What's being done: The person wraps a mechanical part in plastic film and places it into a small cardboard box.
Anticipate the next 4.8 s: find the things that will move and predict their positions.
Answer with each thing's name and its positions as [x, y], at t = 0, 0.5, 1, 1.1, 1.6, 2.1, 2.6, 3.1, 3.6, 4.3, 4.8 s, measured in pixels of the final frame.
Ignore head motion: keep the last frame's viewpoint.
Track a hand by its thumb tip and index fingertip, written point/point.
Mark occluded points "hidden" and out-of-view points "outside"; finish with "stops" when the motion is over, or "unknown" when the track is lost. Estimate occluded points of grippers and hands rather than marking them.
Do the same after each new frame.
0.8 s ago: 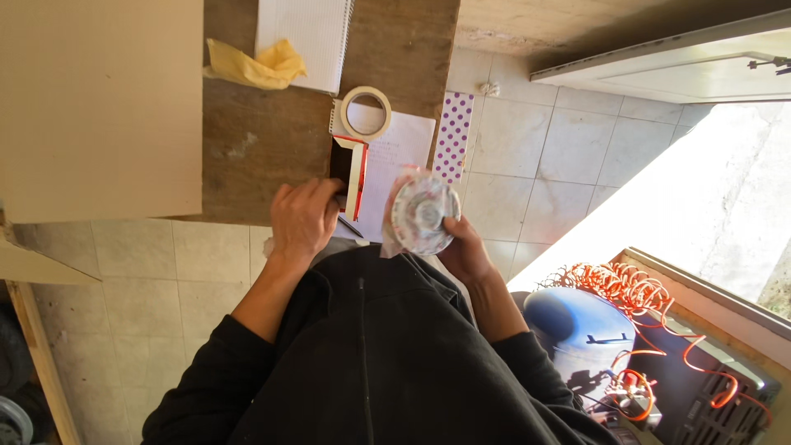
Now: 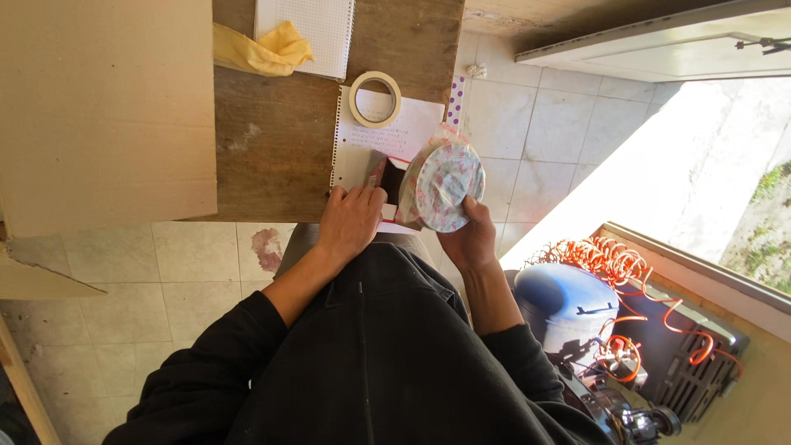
round metal part wrapped in plastic film: [445, 185] [435, 192] [446, 193] [457, 188] [431, 182] [434, 167] [422, 166] [444, 176] [454, 191] [451, 191] [422, 194]
small red cardboard box: [391, 185] [392, 207] [390, 203] [392, 204] [388, 194] [392, 199] [380, 198] [391, 207] [402, 196] [401, 186] [386, 182]
left hand: [376, 207]/[376, 205] [389, 222]/[381, 196] [402, 225]/[376, 185] [397, 223]/[371, 186] [385, 201]/[386, 189] [380, 215]/[379, 196] [369, 226]/[362, 215] [376, 224]/[391, 184] [393, 226]/[416, 171] [400, 219]/[412, 162] [389, 219]/[382, 142]
right hand: [467, 198]/[445, 164] [453, 207]/[433, 185] [468, 201]/[438, 171] [482, 200]/[454, 173] [456, 189]/[424, 167] [456, 181]/[436, 154] [442, 179]/[428, 150] [464, 191]/[460, 158] [472, 201]/[473, 169] [464, 201]/[476, 192] [422, 209]/[449, 198]

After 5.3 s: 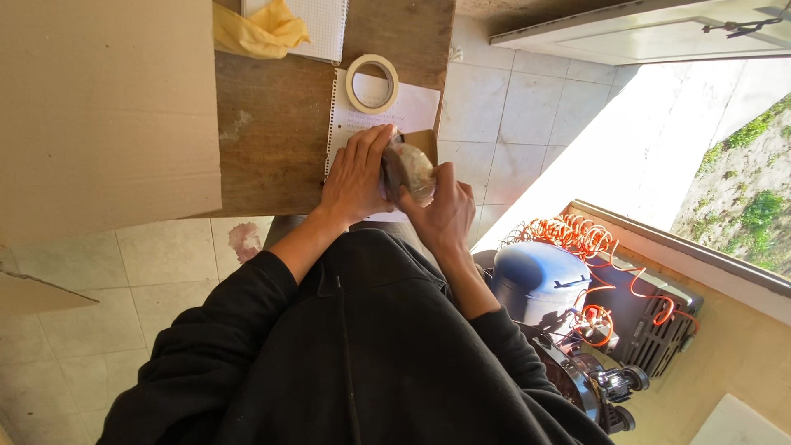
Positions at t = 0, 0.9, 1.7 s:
round metal part wrapped in plastic film: [408, 173] [395, 171] [389, 165]
left hand: [391, 206]/[391, 127] [393, 193]/[393, 141] [401, 191]/[389, 151]
right hand: [399, 192]/[433, 180] [382, 189]/[407, 161] [395, 194]/[402, 164]

